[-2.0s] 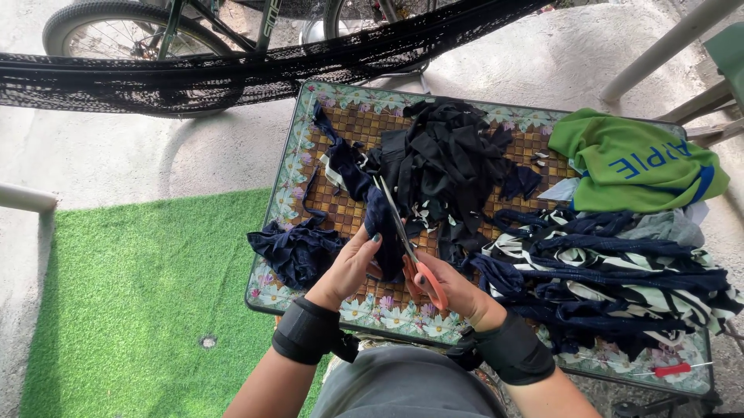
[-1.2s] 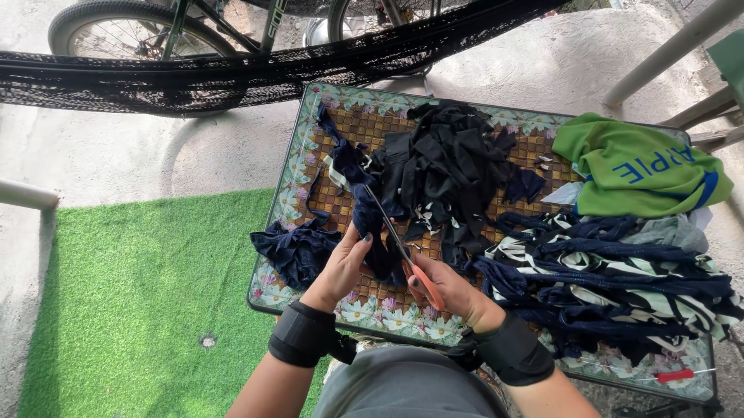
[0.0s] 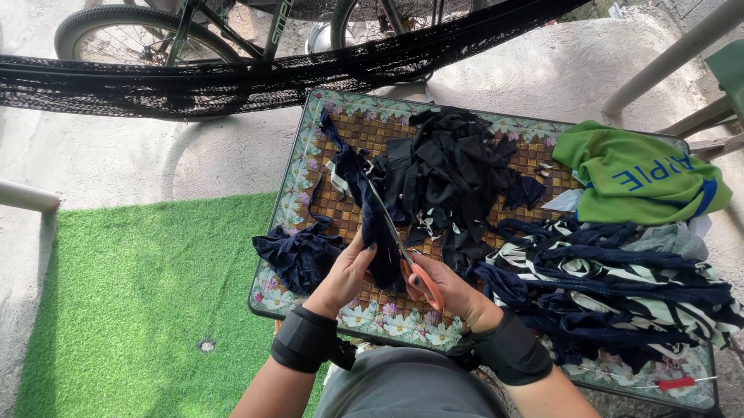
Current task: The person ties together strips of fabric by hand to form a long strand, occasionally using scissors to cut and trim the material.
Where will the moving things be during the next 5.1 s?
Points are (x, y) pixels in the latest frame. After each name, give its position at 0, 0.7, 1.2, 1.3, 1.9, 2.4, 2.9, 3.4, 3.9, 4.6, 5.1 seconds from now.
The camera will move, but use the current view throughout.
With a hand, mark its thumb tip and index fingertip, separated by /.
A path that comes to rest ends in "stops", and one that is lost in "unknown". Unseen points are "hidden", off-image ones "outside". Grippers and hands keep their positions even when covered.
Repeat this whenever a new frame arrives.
orange-handled scissors: (406, 255) (404, 253) (498, 197) (509, 194) (520, 192) stops
navy fabric strip: (373, 238) (370, 243) (308, 228) (310, 232) (331, 232) (341, 256) (384, 279) (435, 272) (413, 252) (390, 247) (507, 287)
left hand: (372, 247)/(377, 218) (368, 250)/(373, 221) (305, 234)/(307, 201) (310, 240)/(312, 206) (331, 248)/(341, 211) (315, 181)/(310, 153) (417, 235)/(431, 214) (409, 277)/(403, 281) (341, 273)/(333, 274) (426, 271)/(442, 244) (371, 233)/(372, 225)
right hand: (409, 276)/(394, 268) (405, 270)/(394, 269) (488, 211)/(478, 212) (499, 202)/(493, 213) (375, 261)/(360, 232) (427, 315)/(427, 310) (436, 310)/(439, 302) (476, 275)/(471, 272) (522, 244)/(518, 242) (437, 265)/(442, 262) (542, 271)/(544, 268)

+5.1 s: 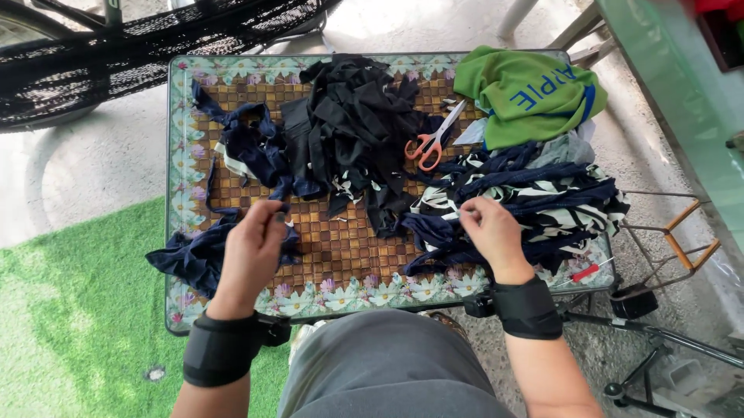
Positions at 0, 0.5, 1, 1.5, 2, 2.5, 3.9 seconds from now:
navy fabric strip: (436, 235) (372, 272) (365, 268) (353, 270) (399, 232) (414, 235) (394, 228)
black-and-white fabric strip: (234, 163) (234, 163) (234, 163) (234, 163) (233, 155) (219, 146) (261, 179)
left hand: (283, 220)/(282, 211) (256, 229)/(258, 222) (240, 226)/(238, 217) (187, 250)/(186, 241) (234, 163)/(228, 155) (206, 135)/(199, 146) (122, 177)/(122, 178)
right hand: (463, 211)/(464, 207) (394, 261)/(387, 231) (391, 245)/(393, 235) (337, 242)/(345, 241) (421, 218)/(421, 198) (450, 217)/(442, 213) (402, 230)/(396, 215)

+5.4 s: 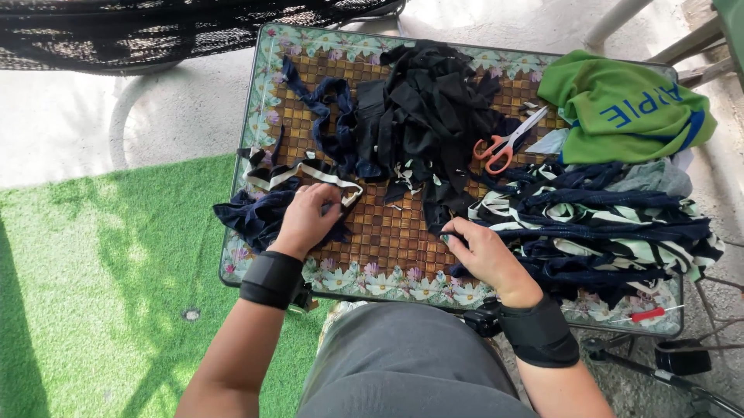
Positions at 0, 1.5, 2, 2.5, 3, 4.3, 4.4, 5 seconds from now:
navy fabric strip: (456, 250) (446, 227) (445, 228) (445, 232) (435, 225) (444, 225) (445, 222) (441, 228)
black-and-white fabric strip: (320, 176) (334, 189) (333, 188) stops
left hand: (336, 207)/(335, 201) (439, 198)/(433, 174) (430, 196)/(425, 187) (420, 206)/(428, 198) (417, 207)/(413, 200) (425, 223)/(426, 210) (423, 217)/(426, 209) (417, 229)/(416, 218)
right hand: (445, 245)/(444, 235) (449, 190)/(458, 176) (441, 206)/(440, 190) (440, 188)/(438, 190) (427, 233)/(422, 219) (430, 221)/(430, 214) (428, 224)/(434, 206) (431, 213)/(434, 209)

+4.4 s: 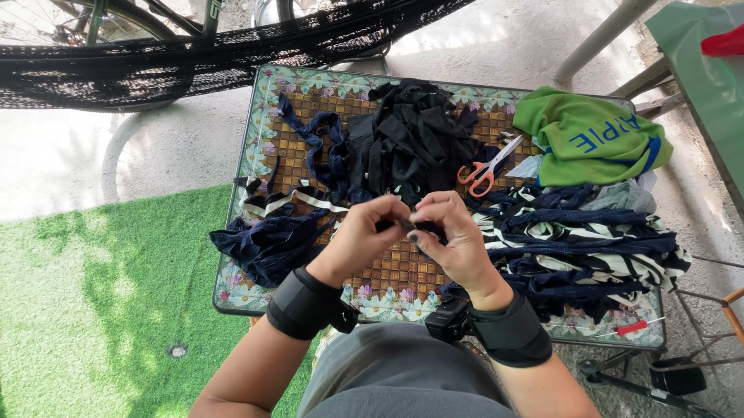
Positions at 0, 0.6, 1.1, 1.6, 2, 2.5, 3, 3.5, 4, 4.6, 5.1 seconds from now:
navy fabric strip: (427, 233) (423, 240) (428, 238) (427, 233) (427, 236) (403, 236) (405, 224) (407, 233) (421, 233) (408, 233) (420, 247)
left hand: (406, 230)/(409, 222) (401, 241)/(400, 231) (402, 236)/(398, 229) (396, 227)/(401, 218) (404, 222)/(410, 225) (381, 202)/(380, 207) (383, 208)/(385, 212) (393, 208)/(391, 212) (403, 230)/(393, 234) (396, 217)/(389, 221) (372, 222)/(369, 216)
right hand: (411, 236)/(416, 218) (415, 226)/(417, 223) (413, 234)/(415, 224) (418, 227)/(417, 218) (412, 235)/(420, 222) (408, 253)/(405, 249) (394, 235)/(399, 229) (403, 256)/(405, 247) (426, 229)/(427, 235) (407, 251)/(413, 247) (430, 225)/(433, 223)

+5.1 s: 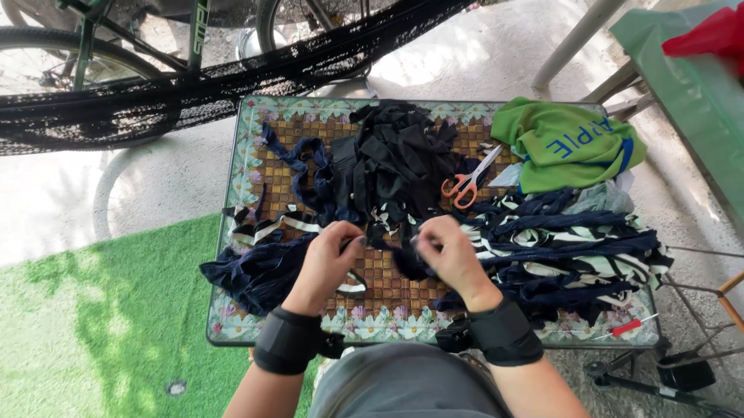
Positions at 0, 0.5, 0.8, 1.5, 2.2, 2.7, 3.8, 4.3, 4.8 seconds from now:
orange-handled scissors: (471, 179) (471, 183) (472, 180) (469, 266) (439, 279) (393, 263) (394, 211) (407, 215) (418, 255)
navy fabric strip: (409, 262) (400, 271) (403, 253) (420, 271) (421, 257) (401, 247) (381, 242) (403, 278) (379, 250)
black-and-white fabric strip: (302, 224) (301, 220) (308, 221) (320, 235) (323, 226) (297, 216) (309, 213) (310, 222) (297, 216)
left hand: (360, 241)/(357, 235) (354, 253)/(353, 253) (364, 266)/(365, 256) (382, 257)/(380, 251) (384, 243)/(385, 242) (356, 228)/(359, 227) (372, 234)/(372, 240) (377, 256)/(378, 239) (335, 230)/(338, 226)
right hand: (418, 239)/(421, 237) (459, 184)/(470, 196) (455, 190)/(467, 200) (457, 268)/(445, 273) (426, 310)/(431, 298) (394, 288)/(393, 285) (375, 250)/(387, 241) (397, 247)/(401, 240) (414, 286)/(413, 269)

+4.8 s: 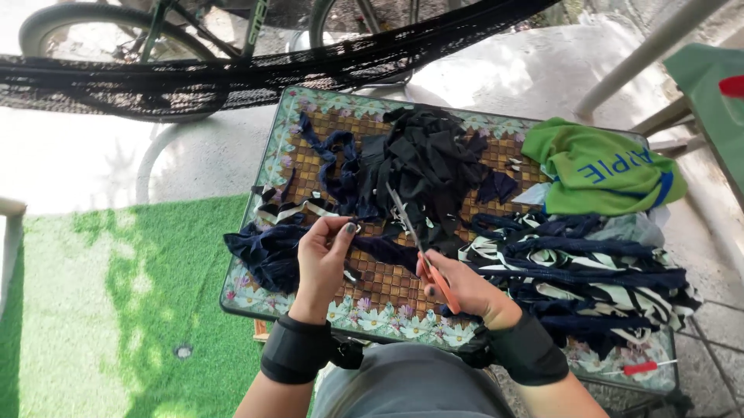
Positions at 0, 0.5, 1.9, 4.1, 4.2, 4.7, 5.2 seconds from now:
orange-handled scissors: (423, 258) (404, 259) (414, 259) (477, 203) stops
navy fabric strip: (389, 251) (391, 248) (411, 247) hidden hidden hidden hidden
black-and-white fabric strip: (316, 208) (309, 209) (323, 210) (444, 272) (488, 269) (477, 268) (538, 270)
left hand: (350, 226)/(353, 222) (357, 220)/(358, 221) (378, 222)/(378, 218) (362, 268)/(361, 255) (397, 272)/(399, 256) (406, 279)/(407, 270) (401, 270)/(402, 264)

